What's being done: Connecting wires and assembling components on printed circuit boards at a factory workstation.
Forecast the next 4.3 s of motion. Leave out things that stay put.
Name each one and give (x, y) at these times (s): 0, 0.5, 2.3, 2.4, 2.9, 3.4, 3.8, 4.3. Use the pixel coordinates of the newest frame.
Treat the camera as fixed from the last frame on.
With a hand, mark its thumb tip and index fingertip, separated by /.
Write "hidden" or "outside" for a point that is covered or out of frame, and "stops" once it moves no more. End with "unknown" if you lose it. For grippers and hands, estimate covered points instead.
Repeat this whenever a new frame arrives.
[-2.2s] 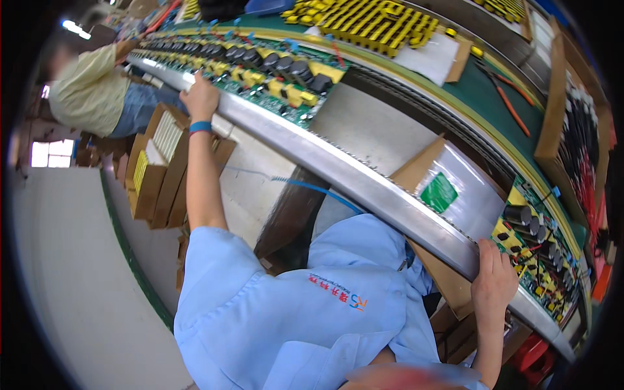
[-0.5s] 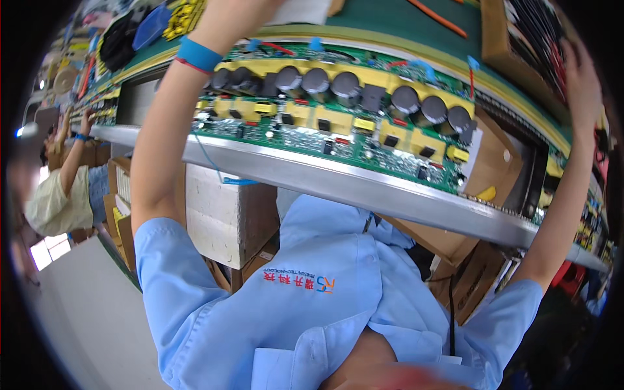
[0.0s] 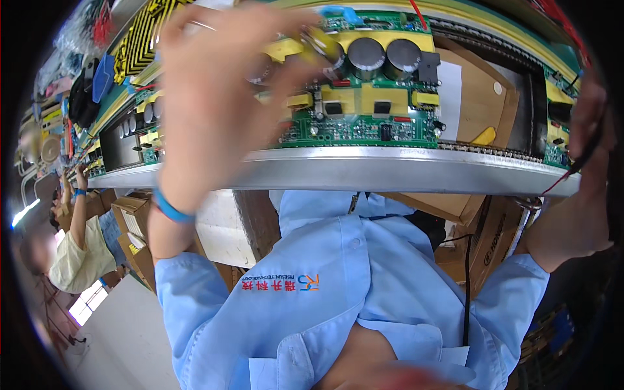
black sleeved cable with red lead: hidden (525, 161) (362, 277) (369, 264) (356, 249) (341, 263) (405, 171) (368, 203)
small yellow transformer: (320, 46) (426, 136) stops
left hand: (284, 63)/(298, 30) (411, 145)/(433, 124) (374, 224)/(381, 221) (377, 212)/(387, 203) (372, 188)/(377, 170) (376, 186)/(376, 167) (381, 176)/(383, 149) (386, 244)/(379, 191)

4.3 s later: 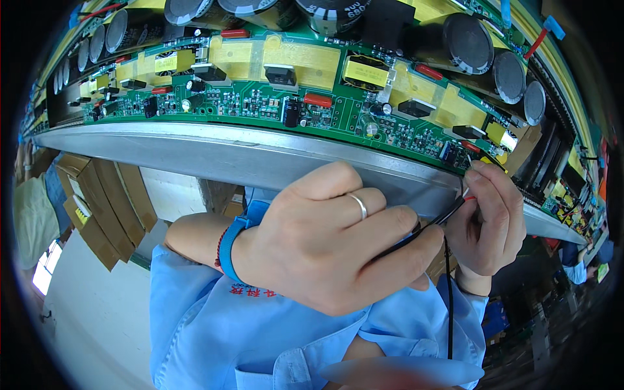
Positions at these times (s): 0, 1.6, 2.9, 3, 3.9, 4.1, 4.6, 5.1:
black sleeved cable with red lead: (414, 236) (410, 71) (412, 85) (426, 78) (541, 159) stops
right hand: (470, 181)/(472, 167) (497, 215)/(502, 199) (517, 133)/(539, 134) (516, 133)/(536, 131) unknown

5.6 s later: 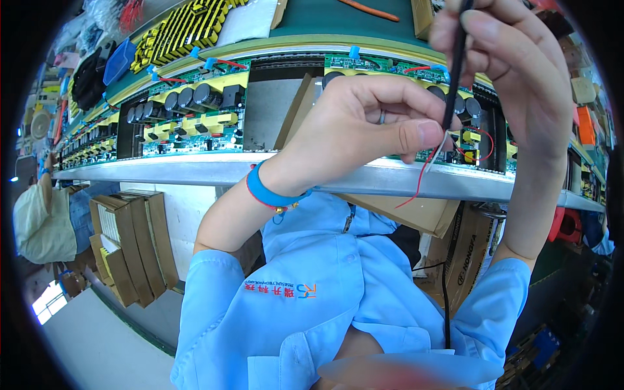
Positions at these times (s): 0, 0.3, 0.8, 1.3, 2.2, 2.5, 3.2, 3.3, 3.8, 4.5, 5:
black sleeved cable with red lead: (455, 73) (358, 73) (373, 277) (379, 180) (386, 174) (390, 167) (394, 189) (394, 189) (392, 185) (417, 206) (446, 175)
left hand: (439, 138)/(443, 124) (391, 133)/(385, 113) (369, 216)/(386, 209) (363, 193)/(369, 176) (370, 190)/(372, 171) (371, 187)/(381, 164) (363, 226)/(366, 206) (364, 225)/(367, 205) (360, 199)/(374, 203) (395, 185)/(402, 173) (419, 180)/(412, 174)
right hand: (469, 3)/(454, 1) (426, 117)/(384, 57) (408, 211)/(403, 187) (396, 183)/(389, 170) (399, 176)/(394, 165) (403, 170)/(398, 156) (418, 165)/(405, 157) (419, 165)/(405, 157) (413, 160)/(400, 149) (459, 138)/(450, 121) (438, 112)/(427, 104)

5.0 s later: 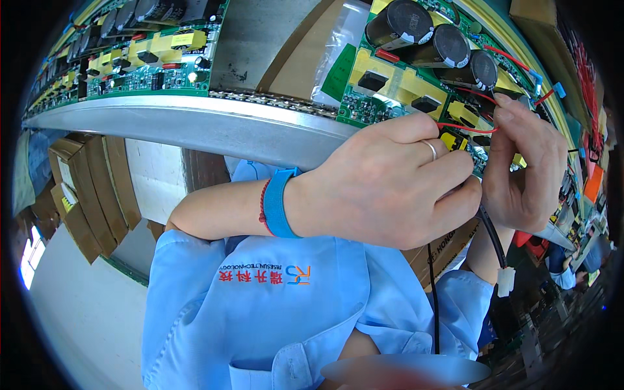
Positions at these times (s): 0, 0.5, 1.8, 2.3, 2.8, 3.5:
green circuit board with capacitors: (137, 39) (137, 39) (137, 39) (154, 35) (161, 23) (251, 22)
black sleeved cable with red lead: (485, 216) (483, 215) (529, 123) (556, 188) stops
left hand: (445, 195)/(441, 186) (441, 200)/(444, 181) (484, 163)/(488, 154) (119, 93)/(112, 80) (88, 101)/(80, 94) (129, 44)/(127, 20)
right hand: (499, 117)/(500, 109) (497, 121)/(494, 109) (532, 145)/(529, 122) (484, 232)/(482, 216) (437, 190)/(421, 137) (466, 188)/(462, 149)

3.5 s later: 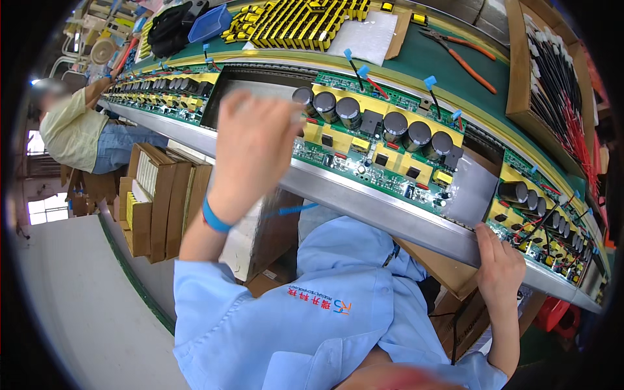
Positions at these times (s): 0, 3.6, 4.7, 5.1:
green circuit board with capacitors: (369, 136) (386, 147) stops
black sleeved cable with red lead: hidden hidden (485, 162) (392, 314)
small yellow transformer: hidden (430, 199) (470, 217) (487, 224)
left hand: (296, 120)/(300, 102) (417, 200)/(437, 192) (481, 209)/(481, 192) (430, 265)/(448, 265)

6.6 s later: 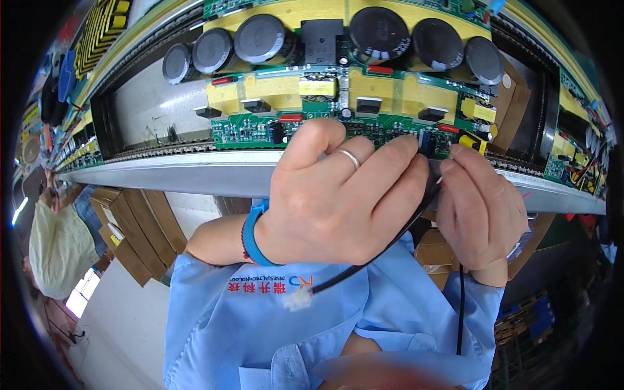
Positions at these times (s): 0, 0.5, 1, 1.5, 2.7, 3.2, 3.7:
black sleeved cable with red lead: (375, 256) (410, 217) (306, 28) (405, 125) (384, 70) (371, 70) (368, 72)
small yellow transformer: hidden hidden hidden hidden hidden (237, 100) (257, 111)
left hand: (392, 184)/(413, 155) (378, 290)/(400, 230) (368, 143)/(356, 128) (305, 97)/(308, 63) unknown
right hand: (453, 172)/(450, 159) (472, 164)/(460, 151) (463, 156)/(457, 132) (465, 152)/(460, 124) (521, 148)/(525, 136) (524, 131)/(528, 117) (511, 126)/(516, 114)

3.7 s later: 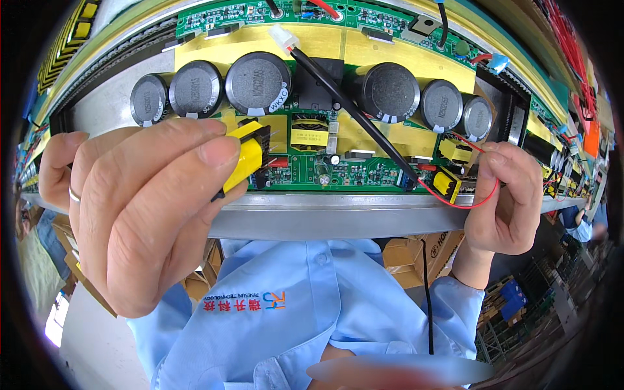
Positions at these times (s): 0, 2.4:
black sleeved cable with red lead: (359, 117) (381, 128)
small yellow transformer: (242, 158) (325, 170)
left hand: (195, 181)/(197, 140) (289, 189)/(321, 171)

